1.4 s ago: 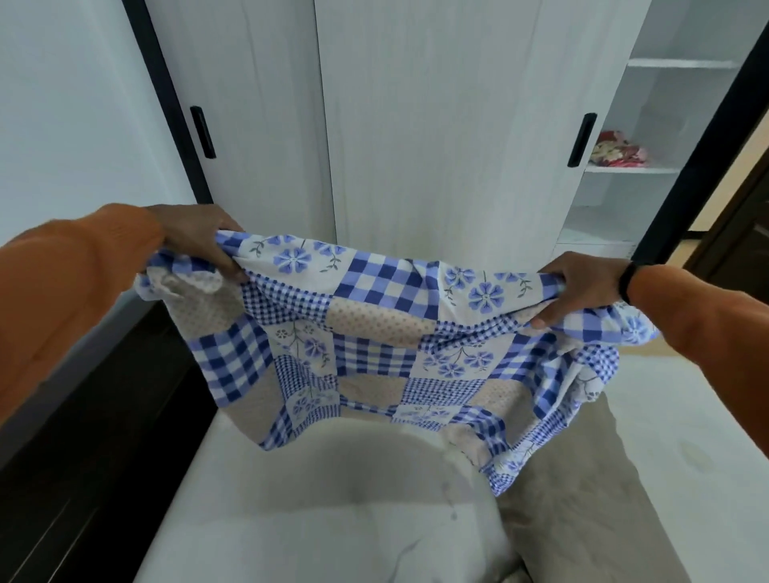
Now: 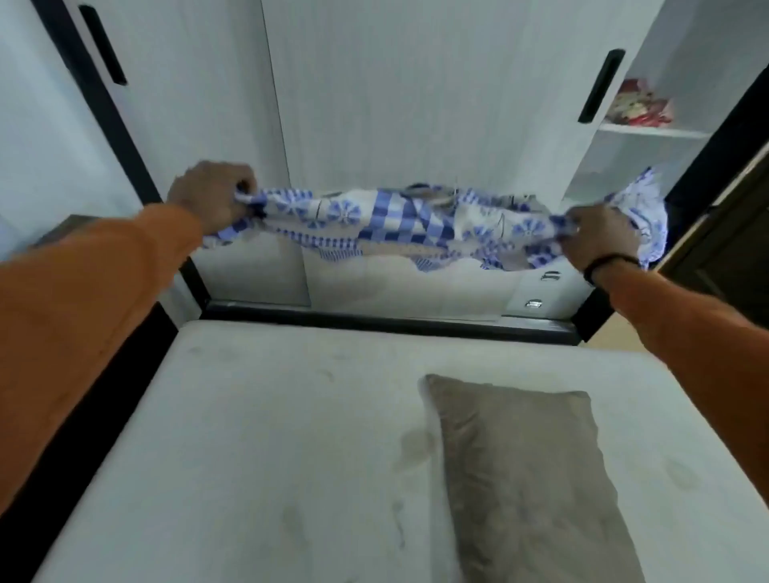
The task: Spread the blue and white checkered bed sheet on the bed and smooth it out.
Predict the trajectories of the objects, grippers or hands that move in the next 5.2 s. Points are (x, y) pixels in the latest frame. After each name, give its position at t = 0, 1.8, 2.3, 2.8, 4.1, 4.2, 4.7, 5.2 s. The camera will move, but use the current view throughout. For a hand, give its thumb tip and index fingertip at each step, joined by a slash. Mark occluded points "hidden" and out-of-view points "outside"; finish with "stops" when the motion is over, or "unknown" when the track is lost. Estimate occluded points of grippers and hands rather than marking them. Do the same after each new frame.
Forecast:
blue and white checkered bed sheet: (415, 226) (420, 493) (414, 554) (425, 582) (448, 545) (450, 549) (445, 553) (441, 539)
right hand: (560, 232)/(562, 226) outside outside outside outside outside outside outside/(549, 571)

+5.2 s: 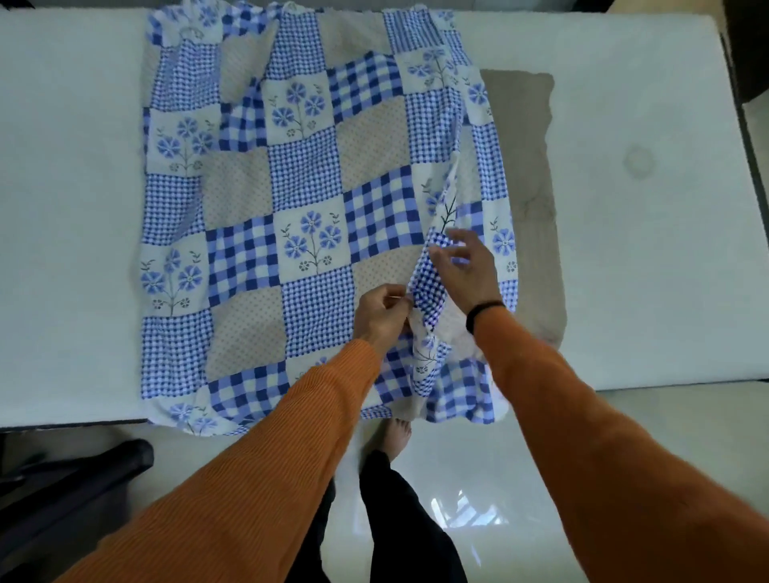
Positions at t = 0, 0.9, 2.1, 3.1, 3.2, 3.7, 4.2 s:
blue and white checkered bed sheet: (312, 216) (234, 255) (43, 311) (89, 193) (105, 179) (68, 140) (42, 165)
left hand: (408, 297)/(412, 296) (60, 291)/(71, 296) outside outside/(17, 138) (14, 126)/(31, 113) outside outside
right hand: (432, 250)/(443, 239) (157, 170)/(167, 150) outside (28, 121)/(25, 86) (46, 84)/(41, 46) outside outside

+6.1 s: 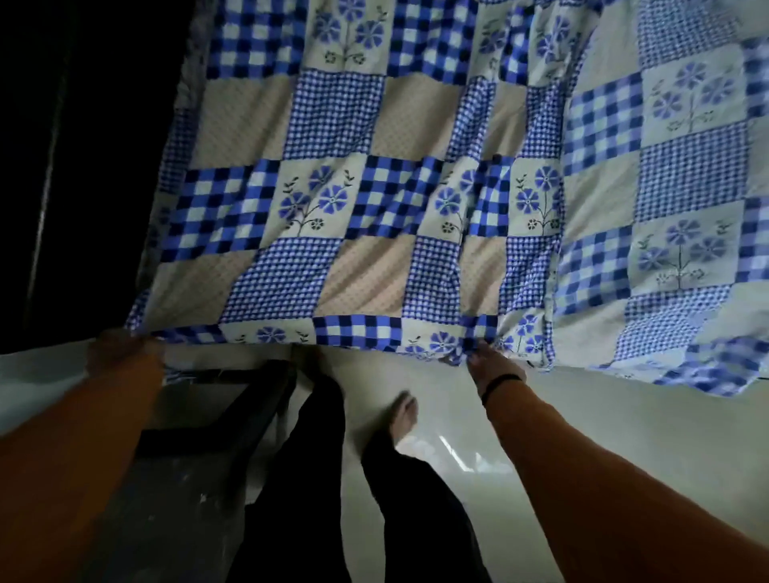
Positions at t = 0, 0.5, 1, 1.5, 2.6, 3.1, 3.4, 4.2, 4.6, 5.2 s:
blue and white checkered bed sheet: (463, 192) (482, 149) (482, 149) (482, 149) (482, 149) (482, 149) (482, 149) (482, 149) (482, 149) (523, 163)
gray-brown pillow: hidden outside outside outside outside outside outside (417, 90) (409, 118) (409, 118)
right hand: (477, 343)/(476, 343) (525, 418)/(524, 423) outside outside outside outside outside (587, 106)/(579, 127) (560, 264)/(585, 266) (744, 254)/(727, 260)

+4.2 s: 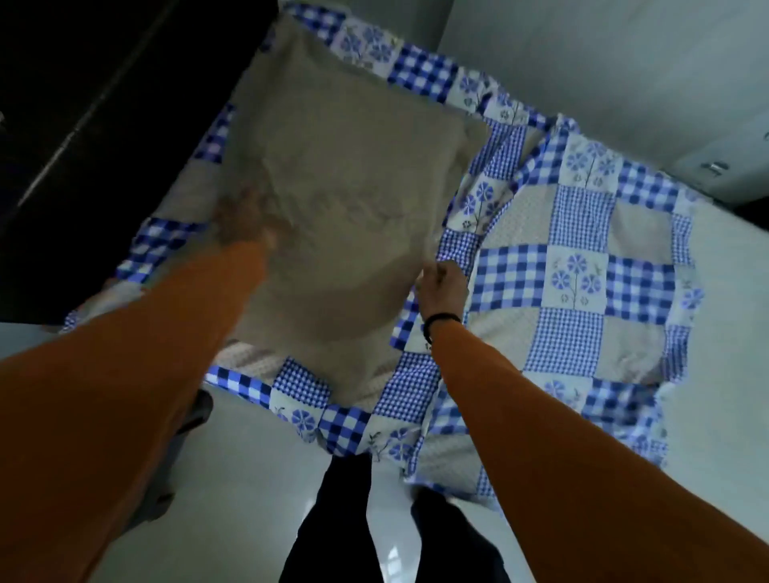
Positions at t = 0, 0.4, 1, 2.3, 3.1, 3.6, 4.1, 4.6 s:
blue and white checkered bed sheet: (481, 264) (481, 264) (547, 359) (748, 482) outside outside outside outside
gray-brown pillow: (336, 210) (329, 228) (329, 228) hidden hidden hidden hidden hidden
left hand: (287, 213)/(263, 204) (436, 417)/(424, 403) (540, 495)/(538, 507) outside/(759, 576) outside outside outside outside
right hand: (434, 262)/(429, 275) (433, 382)/(460, 391) (592, 426)/(581, 427) outside outside outside outside outside

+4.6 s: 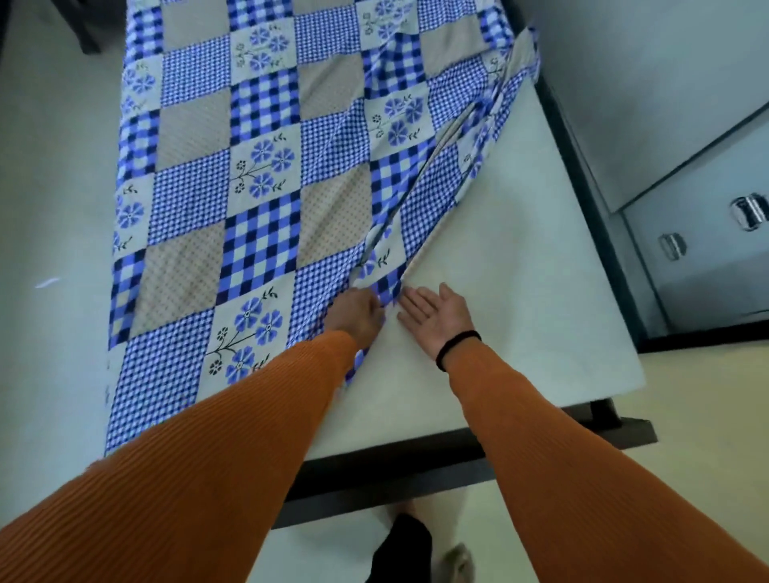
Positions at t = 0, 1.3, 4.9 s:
blue and white checkered bed sheet: (276, 168) (377, 176) (322, 312)
left hand: (381, 309)/(376, 311) (544, 250)/(549, 252) (109, 474)/(112, 488)
right hand: (440, 284)/(417, 291) (627, 262)/(601, 256) (317, 459)/(313, 465)

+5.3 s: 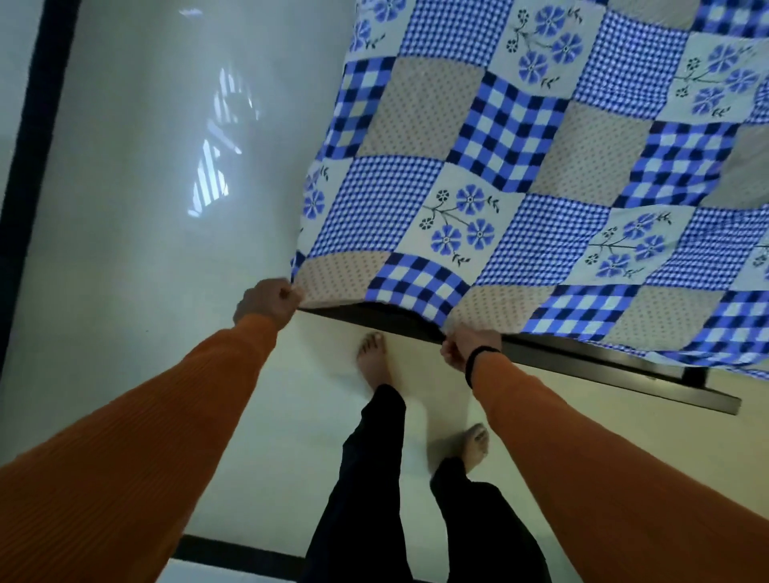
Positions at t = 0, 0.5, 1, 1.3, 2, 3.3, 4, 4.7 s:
blue and white checkered bed sheet: (541, 162) (570, 157) (619, 176) (689, 192) (735, 202) outside (492, 0) (492, 0)
left hand: (298, 294)/(289, 304) (395, 279)/(384, 255) (670, 356)/(673, 329) (760, 377)/(739, 345) (750, 390)/(738, 374) outside outside outside
right hand: (452, 338)/(454, 338) (524, 335)/(525, 341) outside/(754, 377) outside outside outside outside outside

